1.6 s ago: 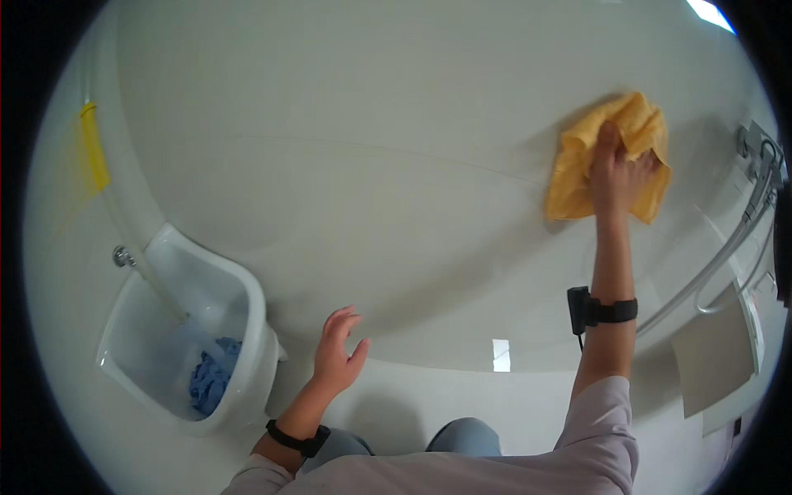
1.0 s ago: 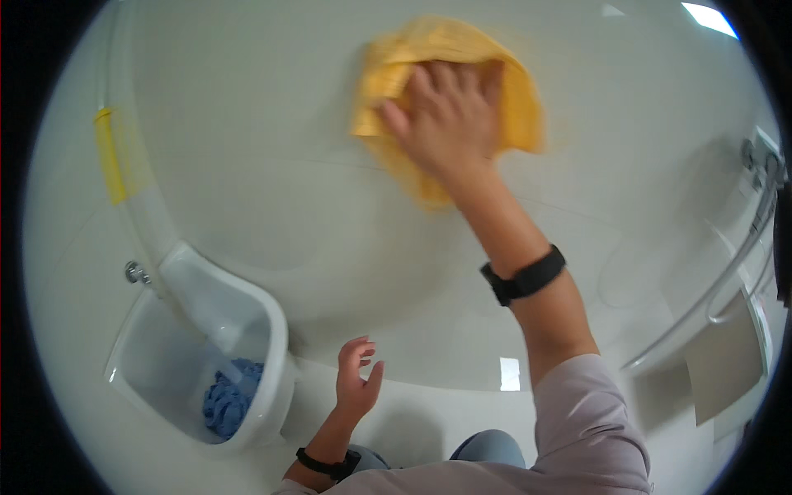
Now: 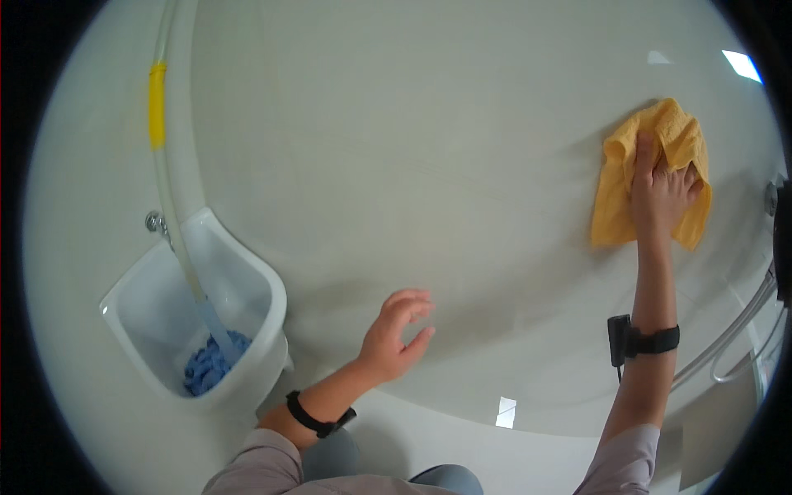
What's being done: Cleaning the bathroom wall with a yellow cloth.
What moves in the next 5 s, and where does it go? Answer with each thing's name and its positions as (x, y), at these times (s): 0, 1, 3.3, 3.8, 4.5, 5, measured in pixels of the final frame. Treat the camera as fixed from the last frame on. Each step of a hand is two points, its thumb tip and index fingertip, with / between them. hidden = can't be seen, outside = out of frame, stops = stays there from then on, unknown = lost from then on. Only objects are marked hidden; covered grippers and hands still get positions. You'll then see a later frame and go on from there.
yellow cloth: (652, 173) (594, 113) (296, 6) (296, 21) (233, 125) (310, 139)
left hand: (428, 327)/(432, 304) (446, 258)/(447, 232) (338, 10)/outside (320, 26)/(301, 3) (242, 99)/(223, 109) (336, 145)/(313, 119)
right hand: (638, 133)/(666, 123) (558, 71)/(609, 64) (632, 252)/(652, 242) (654, 260)/(672, 249) (660, 251)/(675, 242) (667, 248)/(681, 239)

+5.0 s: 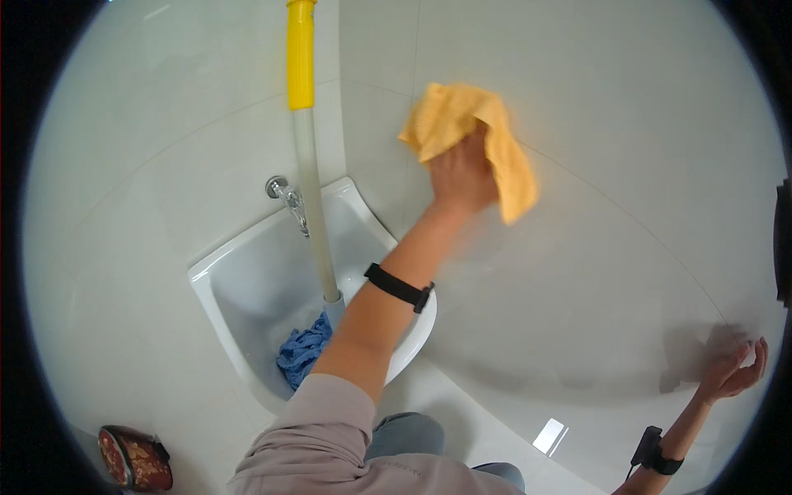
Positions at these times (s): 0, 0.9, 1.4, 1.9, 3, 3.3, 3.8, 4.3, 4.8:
yellow cloth: (471, 136) (367, 170) (567, 199) (596, 224) (562, 313) (566, 331) (537, 275) (484, 282) (545, 306)
left hand: (498, 150)/(477, 116) (373, 139)/(367, 146) (593, 216)/(573, 170) (611, 261)/(615, 208) (476, 344)/(483, 328) (474, 377)/(483, 365) (468, 388)/(476, 375) (452, 384)/(458, 371) (460, 343)/(459, 321)
right hand: (749, 344)/(761, 341) (740, 328)/(750, 327) (739, 332)/(752, 333) (584, 339)/(585, 323) (526, 297)/(532, 269) (547, 343)/(535, 325) (494, 265)/(495, 236) (464, 280)/(468, 261) (517, 311)/(516, 276)

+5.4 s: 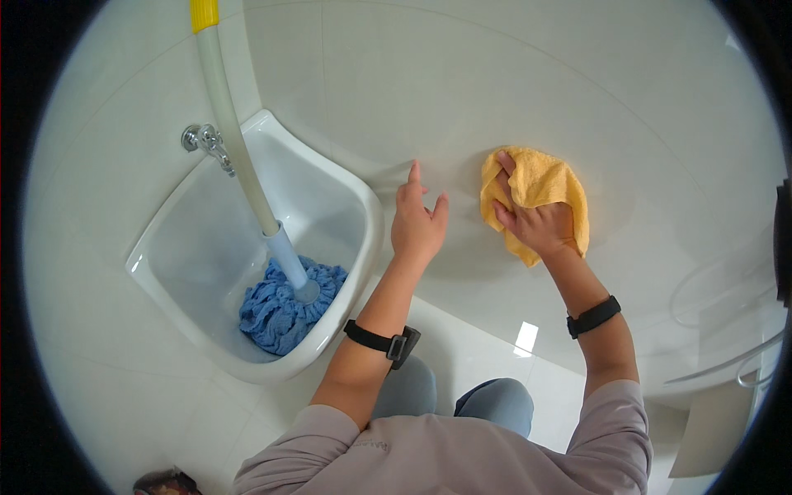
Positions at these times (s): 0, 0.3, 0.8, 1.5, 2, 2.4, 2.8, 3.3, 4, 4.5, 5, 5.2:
yellow cloth: (535, 198) (532, 198) (533, 198) (534, 198) (527, 187) (429, 108) (448, 233) (479, 201) (505, 228) (543, 143) (696, 267) (697, 285)
left hand: (443, 196)/(414, 160) (436, 196)/(414, 159) (443, 208)/(427, 168) (444, 207)/(426, 168) (428, 219)/(406, 180) (412, 244)/(387, 207) (416, 253)/(401, 219) (414, 245)/(397, 211) (420, 248)/(401, 213) (442, 241)/(430, 204) (463, 241)/(457, 206) (463, 234)/(457, 199)
right hand: (498, 196)/(497, 161) (499, 195)/(496, 161) (502, 195)/(497, 163) (501, 194)/(498, 165) (496, 176)/(494, 142) (394, 118)/(398, 102) (427, 225)/(425, 207) (447, 202)/(437, 169) (474, 231)/(473, 196) (498, 147)/(522, 84) (681, 245)/(710, 233) (702, 259)/(728, 262)

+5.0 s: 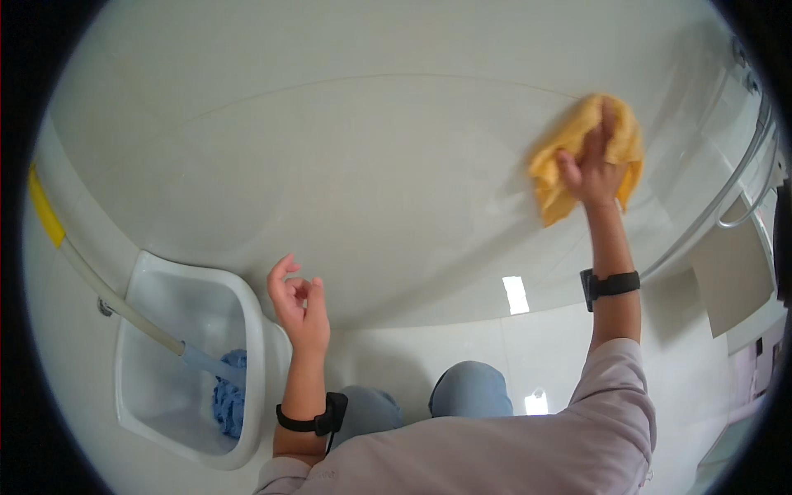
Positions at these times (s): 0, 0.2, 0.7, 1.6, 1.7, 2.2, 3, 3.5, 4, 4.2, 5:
yellow cloth: (588, 153) (605, 169) (585, 167) (560, 186) (560, 200) (517, 301) (504, 324) (570, 219) (517, 239) (497, 261) (404, 212)
left hand: (315, 278)/(290, 254) (311, 273)/(286, 248) (315, 271)/(296, 247) (327, 237)/(301, 216) (329, 220)/(300, 195) (360, 185)/(335, 141) (376, 182)/(358, 135) (365, 184)/(345, 143) (333, 192)/(313, 158) (320, 241)/(303, 208) (308, 342)/(304, 331)
right hand: (554, 142)/(584, 106) (594, 139)/(631, 122) (571, 139)/(613, 118) (538, 163)/(579, 142) (540, 180)/(579, 159) (517, 284)/(537, 284) (519, 301)/(506, 296) (546, 206)/(586, 185) (477, 246)/(485, 221) (472, 271)/(463, 253) (376, 218)/(389, 187)

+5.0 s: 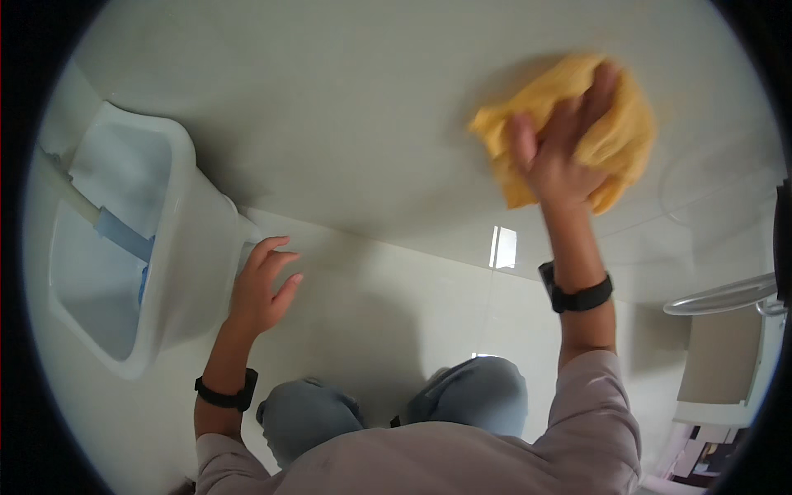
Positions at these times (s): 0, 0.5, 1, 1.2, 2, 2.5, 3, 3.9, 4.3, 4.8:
yellow cloth: (569, 131) (473, 250) (481, 201) (496, 180) (254, 57) (328, 180) (369, 219) (389, 251) (419, 192) (363, 214)
left hand: (294, 279)/(292, 258) (269, 307)/(259, 274) (244, 313)/(236, 285) (241, 314)/(235, 287) (239, 319)/(232, 297) (241, 328)/(235, 307) (247, 332)/(239, 311) (237, 348)/(230, 323) (243, 331)/(237, 306) (235, 341)/(228, 318)
right hand: (509, 113)/(563, 75) (456, 243)/(461, 228) (450, 204)/(458, 175) (457, 174)/(490, 139) (196, 59)/outside (303, 190)/(283, 163) (354, 223)/(346, 209) (373, 247)/(372, 235) (400, 186)/(387, 161) (341, 218)/(331, 198)

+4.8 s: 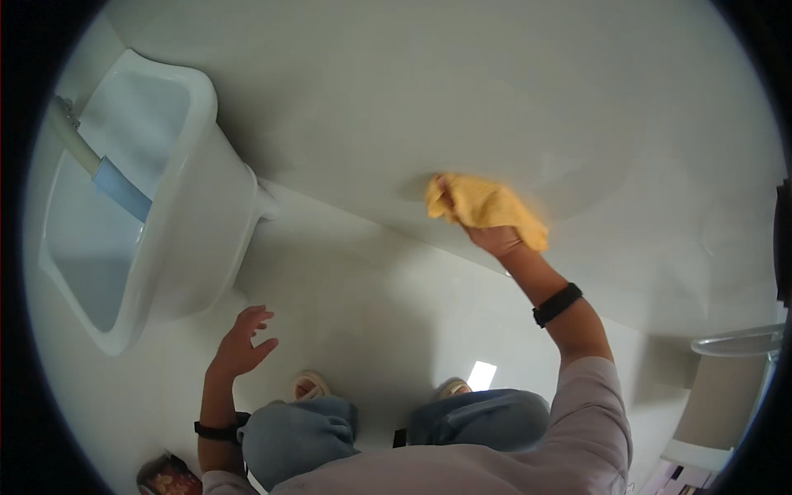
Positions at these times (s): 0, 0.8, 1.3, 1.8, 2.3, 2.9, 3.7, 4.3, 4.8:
yellow cloth: (485, 208) (449, 199) outside (381, 184) (397, 224) (373, 101) (320, 119) (338, 190) (433, 228)
left hand: (274, 343)/(270, 311) (268, 346)/(260, 321) (281, 327)/(274, 300) (268, 331)/(260, 307) (267, 343)/(259, 324) (274, 332)/(265, 312) (280, 327)/(273, 306) (272, 343)/(265, 324) (274, 340)/(266, 321)
right hand: (455, 208)/(446, 181) (440, 208)/(434, 196) (382, 11)/outside (370, 193)/(364, 176) (375, 220)/(374, 208) (358, 124)/(353, 97) (302, 145)/(293, 122) (321, 189)/(324, 178) (428, 240)/(428, 233)

